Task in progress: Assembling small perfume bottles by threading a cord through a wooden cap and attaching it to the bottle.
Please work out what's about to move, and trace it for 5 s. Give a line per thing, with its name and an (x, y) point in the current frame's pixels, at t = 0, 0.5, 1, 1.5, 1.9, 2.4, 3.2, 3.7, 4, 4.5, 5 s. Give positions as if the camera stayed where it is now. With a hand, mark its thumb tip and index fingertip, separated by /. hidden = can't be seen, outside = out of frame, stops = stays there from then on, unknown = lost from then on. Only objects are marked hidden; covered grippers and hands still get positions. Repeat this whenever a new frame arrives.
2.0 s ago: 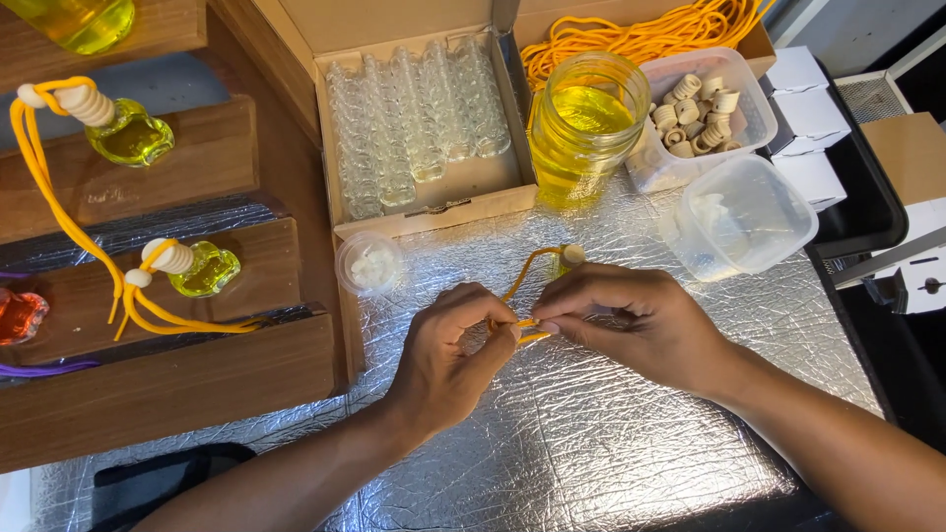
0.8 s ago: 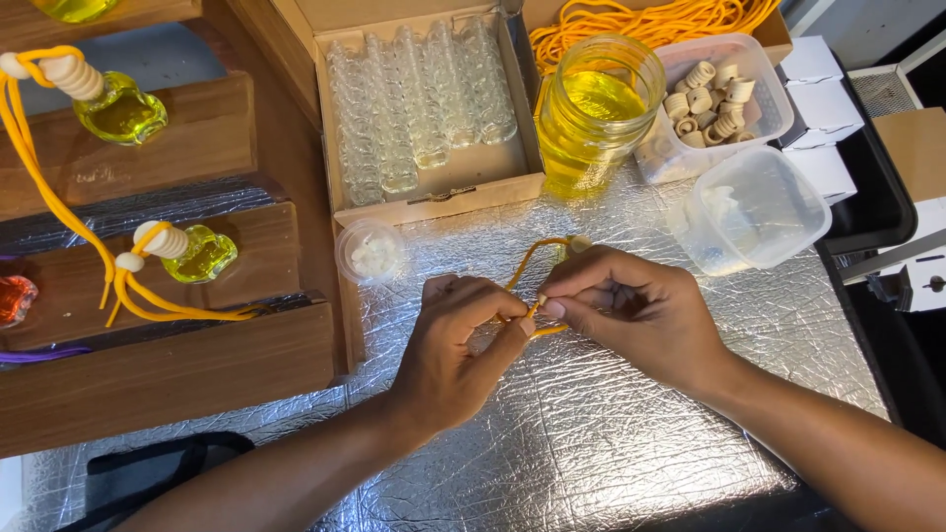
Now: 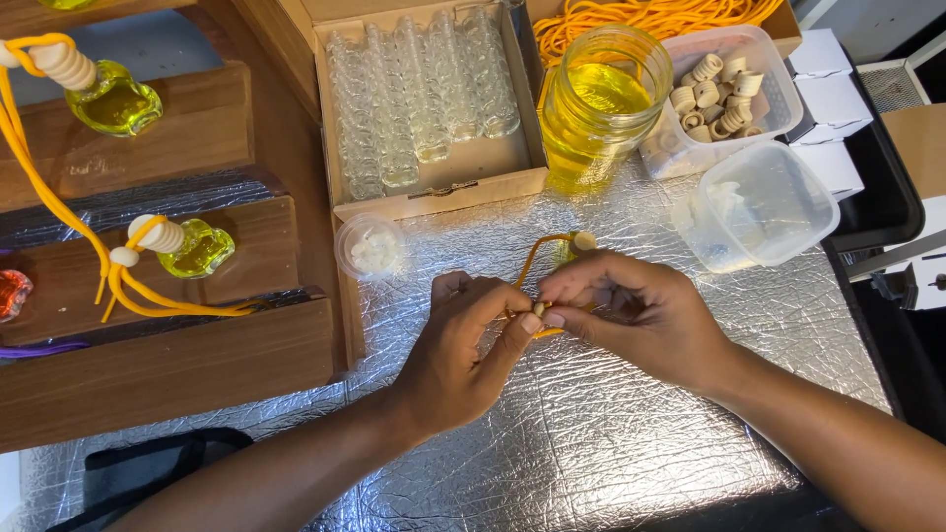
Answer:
orange cord: (528, 299) (529, 299) (526, 308) (553, 307) (564, 291) (553, 325) (561, 336) (562, 337) (572, 346) (560, 345) (566, 349)
small wooden bead: (538, 309) (541, 311) (544, 318) hidden hidden hidden hidden hidden hidden (582, 269) (584, 258)
left hand: (528, 318)/(535, 335) (529, 317)/(537, 327) (544, 334)/(548, 304) (538, 321)/(550, 308) (541, 313)/(533, 315) (553, 306)/(567, 332) (563, 350)/(568, 359) (564, 351)/(565, 364) (573, 374)/(570, 389) (568, 359)/(570, 373) (572, 371)/(571, 386)
right hand: (548, 320)/(540, 293) (559, 309)/(551, 300) (565, 315)/(557, 310) (580, 304)/(577, 289) (646, 274)/(652, 264) (549, 408)/(562, 401) (566, 318)/(570, 349) (569, 303)/(571, 321) (585, 279)/(581, 293) (574, 284)/(554, 307) (584, 271)/(559, 287)

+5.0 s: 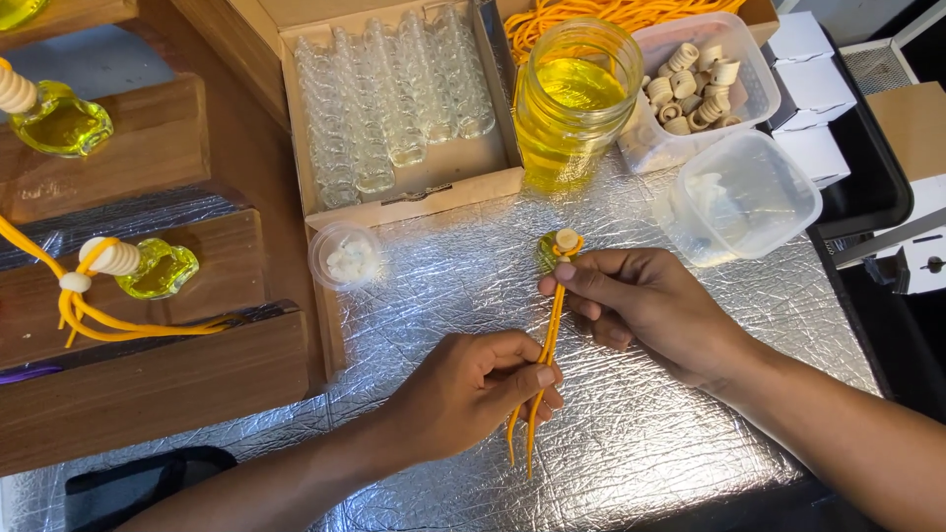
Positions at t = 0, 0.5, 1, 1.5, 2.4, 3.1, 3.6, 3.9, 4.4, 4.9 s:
small yellow perfume bottle with wooden cap: (559, 247) (559, 242) (555, 239) (559, 242) (576, 220) (575, 217) (582, 214) (580, 212) stops
orange cord: (547, 355) (536, 345) (539, 345) (538, 349) (547, 338) (552, 337) (558, 338) (559, 340) (540, 310) (525, 273)
small wooden bead: (563, 260) hidden hidden hidden hidden hidden hidden hidden hidden (584, 213)
left hand: (553, 377)/(554, 392) (544, 360)/(543, 355) (552, 383)/(541, 389) (548, 404)/(539, 410) (547, 367)/(569, 382) (561, 380)/(565, 405) (560, 400)/(548, 439) (559, 413)/(547, 446) (546, 360)/(539, 392) (501, 310)/(491, 262)
right hand: (563, 274)/(539, 291) (562, 268)/(538, 284) (566, 260)/(542, 275) (563, 264)/(538, 273) (580, 238)/(552, 250) (578, 236)/(553, 250) (585, 231)/(558, 242) (581, 231)/(557, 242) (584, 220)/(557, 238) (595, 251)/(597, 242)

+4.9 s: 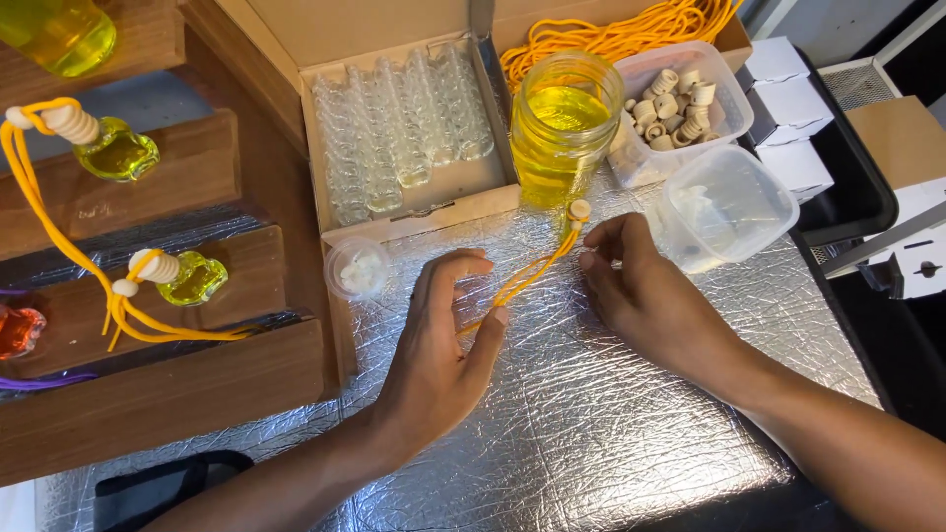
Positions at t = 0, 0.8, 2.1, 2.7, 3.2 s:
small yellow perfume bottle with wooden cap: (575, 219) (543, 252) (505, 229) stops
orange cord: (520, 279) (461, 288) (413, 253) stops
small wooden bead: (576, 225) (532, 248) (491, 223) stops
left hand: (499, 313)/(490, 270) (522, 347)/(539, 300) (489, 298)/(499, 281) (502, 312)/(507, 285) (500, 312)/(501, 296)
right hand: (587, 260)/(590, 252) (554, 277)/(555, 241) (550, 264)/(539, 232) (541, 266)/(529, 231) (540, 270)/(524, 238)

